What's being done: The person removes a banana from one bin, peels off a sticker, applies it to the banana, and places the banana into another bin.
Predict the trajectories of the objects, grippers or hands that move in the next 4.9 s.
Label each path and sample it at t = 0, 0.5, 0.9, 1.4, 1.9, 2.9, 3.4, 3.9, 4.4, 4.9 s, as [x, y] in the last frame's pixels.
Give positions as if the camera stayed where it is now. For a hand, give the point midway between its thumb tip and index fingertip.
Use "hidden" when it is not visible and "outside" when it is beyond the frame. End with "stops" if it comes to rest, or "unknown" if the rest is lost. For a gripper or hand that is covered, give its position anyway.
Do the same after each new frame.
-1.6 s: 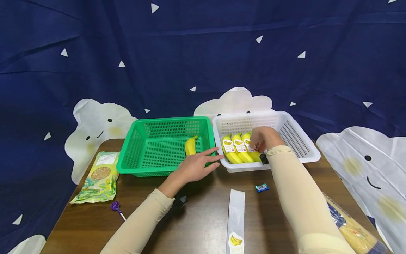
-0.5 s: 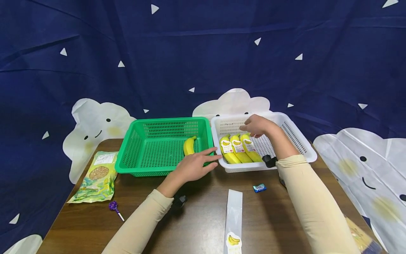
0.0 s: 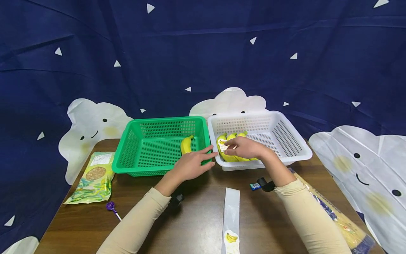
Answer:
yellow banana: [186, 146] [186, 146] [186, 146] [186, 146] [188, 149] [189, 147] [192, 139] [195, 159] [195, 186] [197, 209]
left hand: [224, 157] [218, 153] [212, 151] [205, 137] [198, 137] [196, 142] [200, 129] [204, 146] [206, 171] [208, 192]
right hand: [232, 148] [225, 155] [221, 151] stops

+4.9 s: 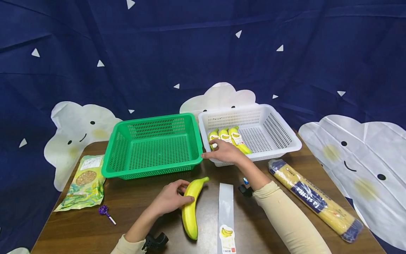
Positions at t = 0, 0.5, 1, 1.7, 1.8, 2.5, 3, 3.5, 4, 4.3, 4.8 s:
banana picture sticker: [227, 238] [227, 238] [227, 238] [228, 227] [227, 224] [208, 209] [210, 207] [213, 206] [219, 206] [225, 198] [221, 192]
white sticker backing strip: [226, 217] [226, 217] [226, 217] [228, 211] [226, 209] [217, 196] [216, 191] [214, 196] [216, 195] [217, 203] [216, 203]
left hand: [201, 189] [201, 190] [200, 189] [193, 185] [193, 185] [216, 195] [218, 194] [219, 197] [225, 204] [227, 207] [215, 195]
right hand: [213, 148] [214, 146] [219, 165] [229, 189] [229, 187] [224, 178] [224, 174] [222, 191] [226, 194] [232, 188] [227, 181]

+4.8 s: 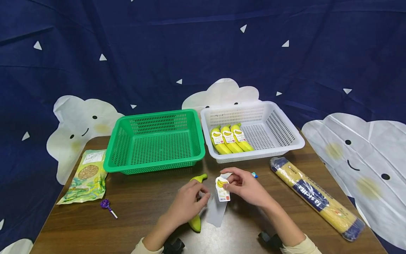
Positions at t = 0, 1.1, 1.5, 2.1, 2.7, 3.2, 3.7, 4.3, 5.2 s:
banana picture sticker: [223, 189] [204, 195] [202, 194] [202, 191] [202, 189] [199, 189] stops
left hand: [216, 192] [201, 187] [199, 186] [203, 192] [202, 187] [203, 184] [203, 183] [201, 184] [204, 183]
right hand: [229, 178] [214, 187] [210, 185] stops

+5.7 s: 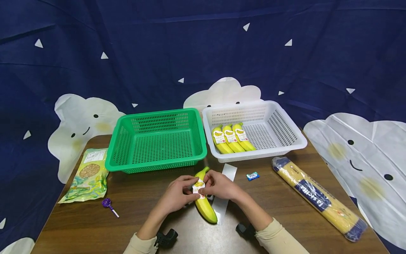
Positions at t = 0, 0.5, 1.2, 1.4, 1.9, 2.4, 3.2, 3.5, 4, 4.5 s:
yellow banana: [201, 197] [201, 197] [202, 196] [203, 197] [203, 197] [204, 196] [220, 196] [234, 186] [249, 142] [253, 121]
banana picture sticker: [199, 188] [199, 188] [198, 189] [199, 190] [199, 191] [201, 192] [216, 190] [231, 179] [250, 137] [253, 115]
left hand: [207, 184] [207, 184] [205, 180] [206, 174] [213, 152] [219, 152] stops
right hand: [210, 184] [210, 184] [209, 185] [209, 187] [208, 185] [211, 185] [224, 181] [237, 171] [254, 133] [257, 113]

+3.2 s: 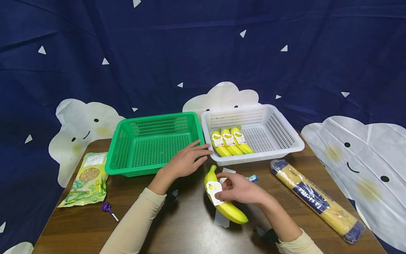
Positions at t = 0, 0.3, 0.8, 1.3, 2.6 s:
yellow banana: [218, 198] [232, 188] [247, 145] [251, 124] [251, 139]
banana picture sticker: [214, 193] [229, 181] [247, 139] [250, 118] [249, 136]
right hand: [223, 184] [235, 173] [252, 136] [255, 116] [258, 136]

